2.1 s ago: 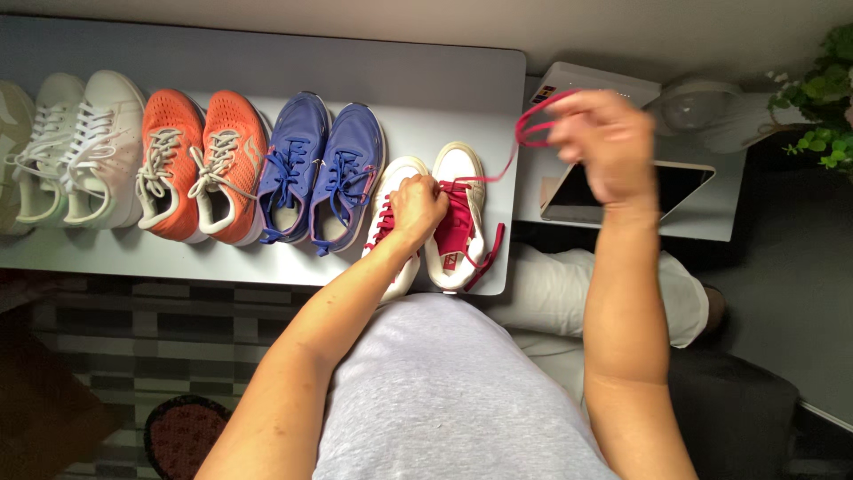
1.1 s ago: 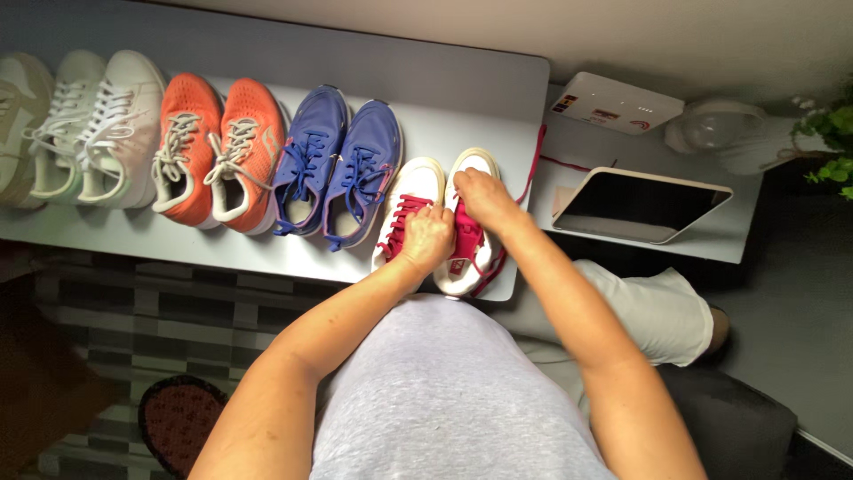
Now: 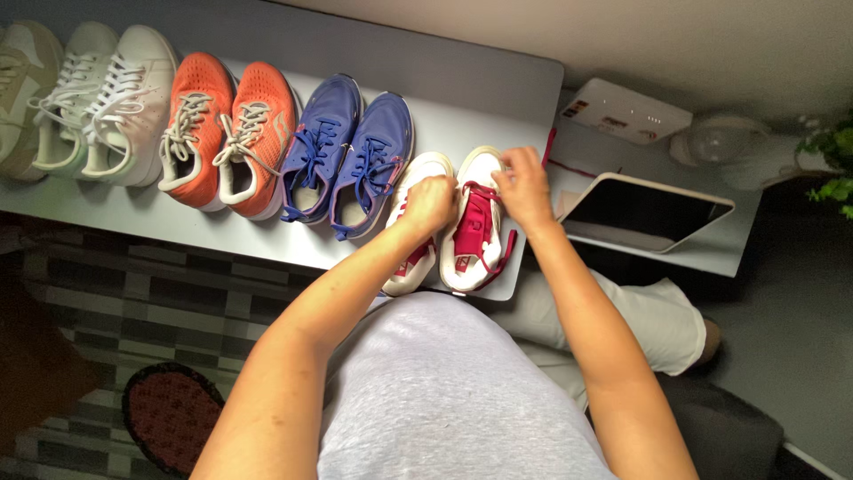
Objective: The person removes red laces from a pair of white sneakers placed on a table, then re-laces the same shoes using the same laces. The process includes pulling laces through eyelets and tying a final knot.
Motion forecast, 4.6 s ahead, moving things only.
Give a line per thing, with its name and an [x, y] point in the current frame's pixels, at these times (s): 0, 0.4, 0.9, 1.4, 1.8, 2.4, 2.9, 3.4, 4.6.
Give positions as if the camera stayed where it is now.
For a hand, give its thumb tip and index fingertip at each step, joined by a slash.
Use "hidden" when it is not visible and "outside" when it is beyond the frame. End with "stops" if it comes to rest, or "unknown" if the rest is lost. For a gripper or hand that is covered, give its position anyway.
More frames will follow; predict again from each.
red shoelace: [485, 193] [479, 190] [485, 191] [479, 185] [473, 185] [477, 183] [476, 186] [480, 175] [463, 125]
left hand: [461, 193]/[453, 199] [457, 182]/[454, 183] [449, 146]/[451, 145] [453, 152]/[447, 152] [459, 193]/[452, 191] [467, 149]/[468, 152] [462, 186]/[459, 185] [475, 146]/[472, 146] [448, 231]/[449, 226]
right hand: [494, 180]/[503, 166] [470, 232]/[492, 202] [468, 232]/[489, 209] [467, 231]/[491, 205] [463, 227]/[484, 197] [465, 229]/[489, 195] [464, 230]/[489, 195] [471, 214]/[487, 194] [465, 23]/[463, 31]

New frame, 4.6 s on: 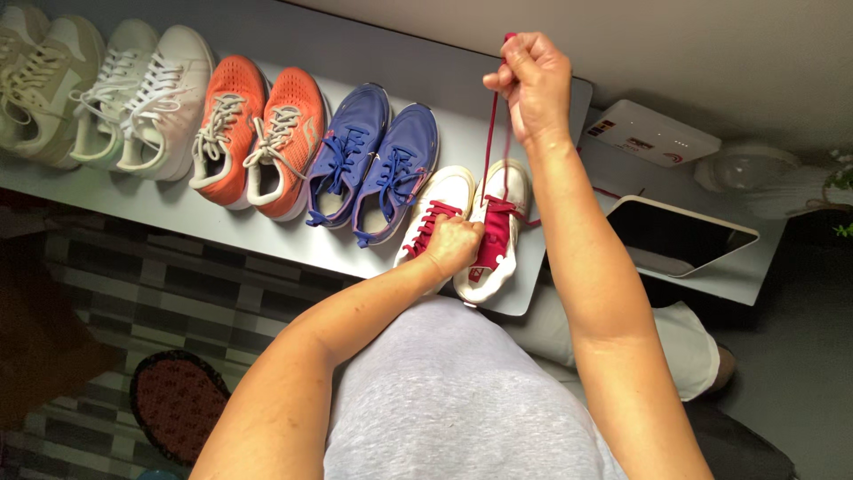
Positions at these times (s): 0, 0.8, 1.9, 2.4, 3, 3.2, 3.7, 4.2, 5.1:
red shoelace: [498, 140] [468, 135] [479, 170] [477, 168] [479, 154] [475, 144] [478, 154] [519, 175] [523, 230]
left hand: [471, 242]/[472, 237] [470, 242]/[469, 237] [476, 231]/[469, 227] [483, 245]/[496, 240] [477, 206]/[488, 186] [486, 192]/[488, 177] [491, 191]/[491, 185] [485, 229]/[488, 203] [494, 210]/[496, 200]
right hand: [510, 43]/[508, 51] [465, 163]/[469, 169] [499, 249]/[501, 246] [500, 204]/[496, 196] [503, 211]/[509, 194] [495, 199]/[494, 194] [495, 199]/[492, 190] [534, 195]/[542, 174] [521, 227]/[526, 223]

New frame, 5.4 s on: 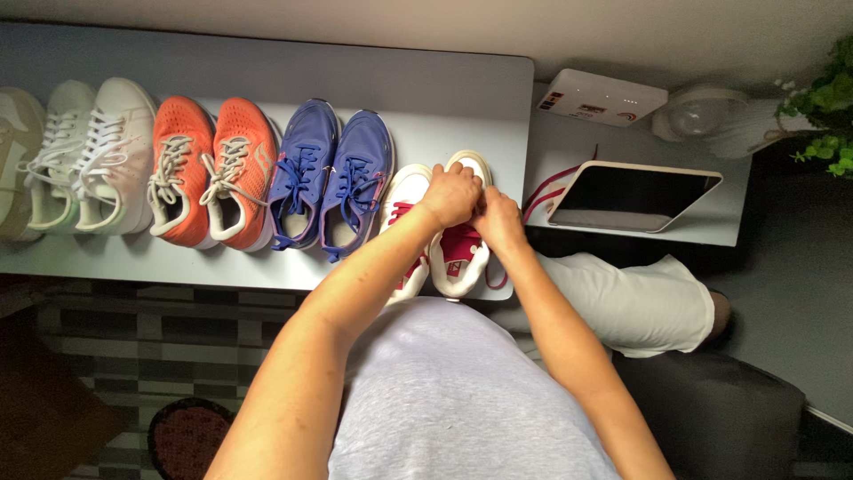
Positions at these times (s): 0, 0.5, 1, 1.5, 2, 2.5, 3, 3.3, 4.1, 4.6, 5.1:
red shoelace: [528, 207] [525, 212] [525, 213] [515, 214] [494, 218] [517, 208] [470, 201] [473, 189] [479, 197] [474, 188] [463, 176]
left hand: [467, 204]/[471, 189] [475, 203]/[471, 201] [471, 196]/[472, 189] [434, 224]/[433, 216] [439, 228]/[440, 223] [436, 234]/[438, 227] [439, 226]/[436, 222] [447, 189]/[442, 183] [450, 151]/[450, 154] [448, 189]/[444, 190] [420, 106]/[419, 114]
right hand: [465, 211]/[482, 199] [475, 210]/[480, 211] [480, 200]/[480, 193] [450, 198]/[450, 198] [439, 191]/[439, 194] [433, 185]/[436, 184] [452, 160]/[452, 162] [468, 209]/[480, 206] [439, 215]/[450, 219] [449, 227]/[458, 219] [439, 217]/[451, 225]

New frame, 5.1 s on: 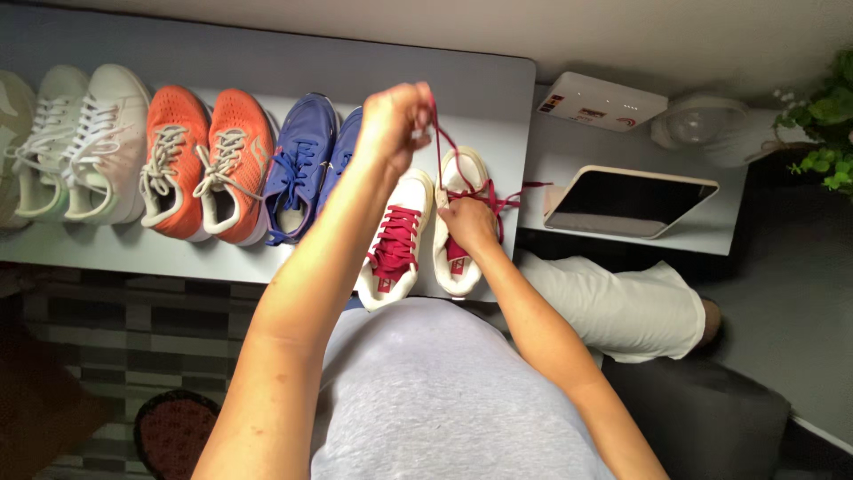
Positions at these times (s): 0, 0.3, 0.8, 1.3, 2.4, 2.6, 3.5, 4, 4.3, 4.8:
red shoelace: [464, 171] [457, 156] [458, 154] [446, 148] [432, 142] [430, 144] [429, 151] [533, 121] [555, 130] [515, 151]
left hand: [421, 98]/[420, 107] [444, 166]/[425, 167] [450, 142]/[441, 153] [415, 123]/[395, 93] [460, 210]/[453, 198] [461, 210]/[458, 190] [457, 219]/[463, 180] [447, 236]/[463, 187] [459, 227]/[464, 189] [450, 212]/[465, 187]
right hand: [439, 211]/[451, 220] [444, 216]/[453, 219] [447, 208]/[454, 215] [445, 209]/[455, 215] [485, 194]/[482, 178] [479, 187]/[481, 181] [466, 179]/[467, 178] [562, 87]/[571, 101] [577, 66]/[582, 73] [469, 194]/[474, 206]

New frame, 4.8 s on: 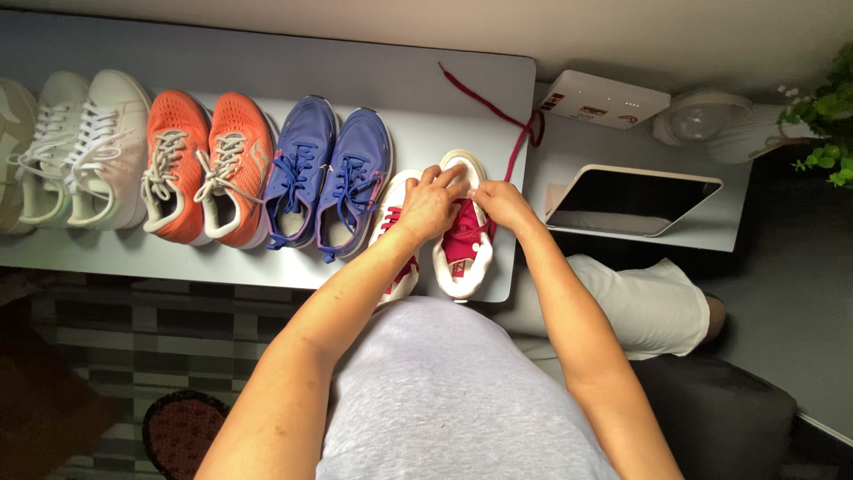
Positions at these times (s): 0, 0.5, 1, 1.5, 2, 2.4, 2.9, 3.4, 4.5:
red shoelace: [517, 149] [524, 131] [490, 133] [491, 150] [494, 156] [497, 149] [519, 151] [448, 96] [489, 126]
left hand: [452, 212]/[466, 187] [446, 211]/[463, 197] [453, 206]/[466, 196] [451, 209]/[465, 195] [451, 206]/[471, 189] [465, 187]/[465, 144] [516, 162]/[524, 136] [363, 79]/[387, 67] [491, 136]/[492, 122]
right hand: [471, 193]/[476, 205] [582, 88]/[576, 115] [498, 150]/[514, 164] [510, 156]/[507, 162] [476, 181]/[485, 191] [492, 183]/[497, 164] [538, 184]/[532, 168] [433, 195]/[431, 170] [471, 149]/[467, 130]

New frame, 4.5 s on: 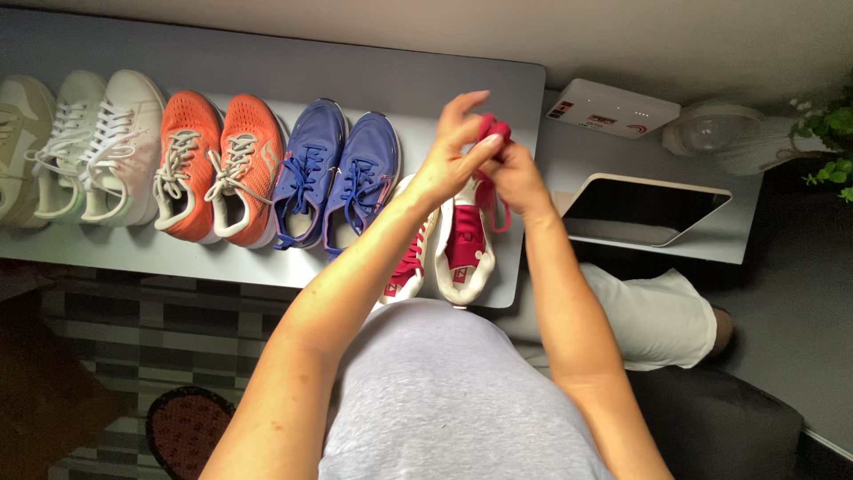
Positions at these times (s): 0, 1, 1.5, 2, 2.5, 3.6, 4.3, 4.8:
white sneaker with red tongue: [467, 232] [469, 223] [482, 220] stops
white sneaker with red tongue: [408, 245] [402, 240] [411, 235] [434, 234] [426, 234] [416, 229] stops
red shoelace: [409, 255] [409, 255] [395, 243] [418, 250] [415, 246] [396, 238] [376, 228] [377, 219]
left hand: [495, 145]/[497, 131] [383, 241]/[385, 226] [396, 244]/[396, 214] [422, 264]/[416, 238] [413, 248]/[408, 245] [385, 257]/[389, 246] stops
right hand: [475, 157]/[472, 138] [465, 230]/[471, 183] [418, 266]/[416, 247] [445, 250]/[442, 233] [442, 246]/[439, 232] [430, 267]/[440, 227] [404, 239]/[403, 228] [379, 218]/[393, 217]

